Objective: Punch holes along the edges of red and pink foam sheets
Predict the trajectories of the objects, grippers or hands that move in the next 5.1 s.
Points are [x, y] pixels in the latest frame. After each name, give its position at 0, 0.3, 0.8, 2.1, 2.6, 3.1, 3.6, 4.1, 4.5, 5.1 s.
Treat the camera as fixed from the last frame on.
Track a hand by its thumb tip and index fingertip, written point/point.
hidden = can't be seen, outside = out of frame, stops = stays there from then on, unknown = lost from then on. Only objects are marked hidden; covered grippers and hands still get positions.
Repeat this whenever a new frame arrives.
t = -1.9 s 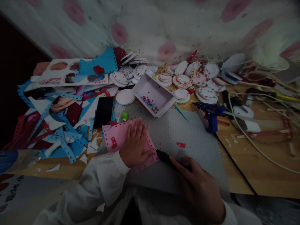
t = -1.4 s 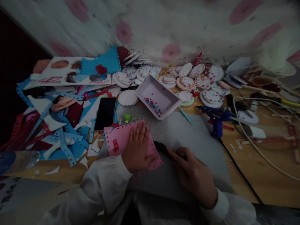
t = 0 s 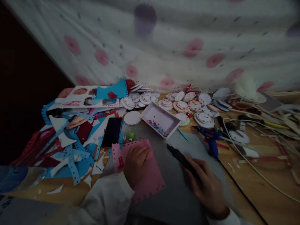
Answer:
pink foam sheet: [141, 172] [142, 200] [142, 200] [154, 179] [159, 161] [172, 151] [182, 154] [165, 205] [160, 188] [160, 187]
black utility knife: [186, 163] [197, 169] [222, 189] [222, 189] [222, 189] [222, 189] [222, 189] [222, 189] [198, 172] [202, 158]
pink perforated foam strip: [115, 156] [125, 139] [136, 155] [86, 119] stops
small red foam scrap: [121, 162] [121, 162] [121, 162] [121, 162] [121, 162] [121, 162] [137, 169] [106, 179] stops
left hand: [147, 154]/[152, 150] [127, 140]/[130, 140] [136, 160]/[139, 160] [126, 158]/[123, 154] [137, 151]/[130, 140] [132, 156]/[133, 155] [132, 164]/[136, 161] [107, 158]/[110, 145] [152, 219]/[155, 182] [143, 152]/[146, 148]
right hand: [188, 170]/[186, 157] [195, 175]/[195, 163] [149, 168]/[147, 159] [165, 149]/[159, 149] [177, 150]/[172, 148] [187, 147]/[181, 145] [193, 141]/[184, 141] [160, 154]/[156, 149] [196, 171]/[192, 160] [164, 134]/[161, 134]

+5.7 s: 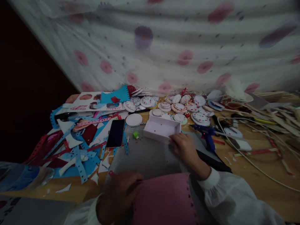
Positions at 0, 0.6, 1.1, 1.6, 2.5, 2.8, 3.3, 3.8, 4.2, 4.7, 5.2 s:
pink foam sheet: [165, 200] [159, 202] [160, 195] [163, 172] [160, 168] [159, 168] [158, 171] [158, 172] [159, 174] [160, 177] [161, 177]
green hole punch: [136, 135] [135, 134] [156, 132] [172, 130] [162, 146] [163, 147] [163, 148] [163, 148] [161, 151] [161, 154] [161, 154]
left hand: [143, 183]/[144, 186] [142, 184]/[143, 188] [148, 170]/[144, 177] [156, 144]/[151, 150] [154, 149]/[148, 157] [154, 149]/[145, 155] [155, 148]/[150, 156] [154, 148]/[148, 156] [155, 150]/[149, 158] [157, 150]/[153, 159] [158, 152]/[153, 161]
right hand: [172, 140]/[169, 141] [135, 138]/[135, 134] [154, 138]/[154, 131] [172, 131]/[165, 131] [162, 143]/[160, 143] [163, 143]/[160, 144] [163, 141]/[160, 148] [164, 140]/[160, 147] [160, 147]/[160, 152] [158, 156]/[157, 154] [159, 156]/[156, 151]

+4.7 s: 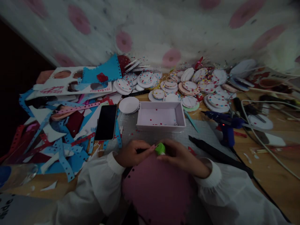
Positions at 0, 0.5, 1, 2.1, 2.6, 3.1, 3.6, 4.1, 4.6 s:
green hole punch: [160, 149] [161, 150] [161, 149] [162, 140] [163, 142] [164, 142] [160, 145] [160, 152] [161, 155]
left hand: [156, 149]/[150, 159] [157, 152]/[149, 161] [157, 152]/[153, 159] [153, 151]/[146, 159] [150, 149]/[138, 155] [150, 148]/[138, 155] [151, 148]/[141, 157] [150, 148]/[140, 156] [153, 152]/[148, 159]
right hand: [156, 159]/[156, 152] [157, 159]/[154, 150] [157, 157]/[155, 152] [160, 143]/[156, 140] [164, 141]/[158, 141] [165, 142]/[156, 139] [159, 148]/[154, 143] [156, 161]/[156, 153] [157, 165]/[156, 156]

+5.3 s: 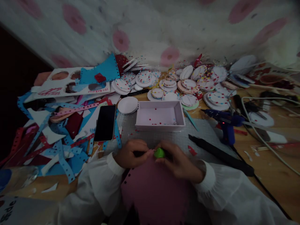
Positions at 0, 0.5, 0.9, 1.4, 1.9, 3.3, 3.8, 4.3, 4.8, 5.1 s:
pink foam sheet: [156, 187] [154, 185] [154, 185] [154, 185] [153, 187] [165, 192] [178, 208] [168, 215] [158, 200] [154, 191]
green hole punch: [159, 153] [162, 153] [161, 154] [161, 148] [164, 138] [163, 161] [162, 167] [163, 167] [178, 134] [164, 143]
left hand: [153, 152]/[150, 159] [148, 149]/[139, 158] [148, 150]/[139, 158] [147, 149]/[136, 157] [146, 151]/[134, 157] unknown
right hand: [154, 158]/[158, 158] [157, 163]/[158, 154] [156, 162]/[157, 155] [157, 155]/[156, 149] [161, 142]/[159, 137] [160, 168]/[166, 167] [160, 177]/[164, 173] [162, 179]/[154, 167] [179, 136]/[171, 133] [164, 148]/[162, 140]

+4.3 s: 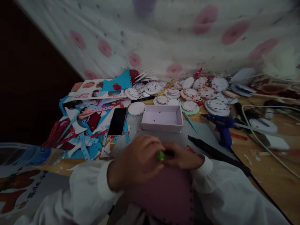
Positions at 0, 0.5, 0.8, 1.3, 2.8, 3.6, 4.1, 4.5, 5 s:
pink foam sheet: [162, 191] [155, 179] [152, 174] [153, 173] [152, 173] [152, 174] [152, 175] stops
green hole punch: [161, 155] [174, 128] [163, 136] [162, 135] [157, 140] [157, 145] [158, 147] stops
left hand: [162, 172]/[165, 158] [150, 155]/[154, 152] [151, 148]/[151, 151] [153, 147]/[151, 152] [152, 145]/[152, 149] [152, 145]/[152, 148] [153, 146]/[152, 149] stops
right hand: [159, 164]/[154, 155] [174, 129]/[169, 129] [162, 138]/[162, 134] [161, 138]/[162, 134] [158, 138]/[156, 138] [156, 148]/[151, 141] [156, 153]/[156, 150] [155, 154]/[157, 152] [156, 152]/[158, 152]

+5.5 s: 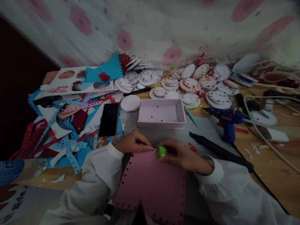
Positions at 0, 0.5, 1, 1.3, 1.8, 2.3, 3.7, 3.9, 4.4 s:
pink foam sheet: [153, 183] [152, 183] [151, 182] [148, 180] [145, 180] [145, 180] [138, 176] stops
green hole punch: [162, 151] [161, 152] [163, 150] [163, 150] [163, 150] [163, 149] [164, 147] stops
left hand: [152, 150]/[152, 152] [152, 151]/[152, 152] [150, 148]/[150, 150] [149, 146]/[148, 149] [149, 145]/[148, 148] [149, 146]/[150, 147] [146, 141]/[143, 146] stops
right hand: [158, 159]/[159, 156] [157, 159]/[159, 156] [158, 156]/[160, 153] [159, 157]/[160, 152] [158, 157]/[159, 153] [158, 156]/[159, 153] [159, 154]/[161, 150] stops

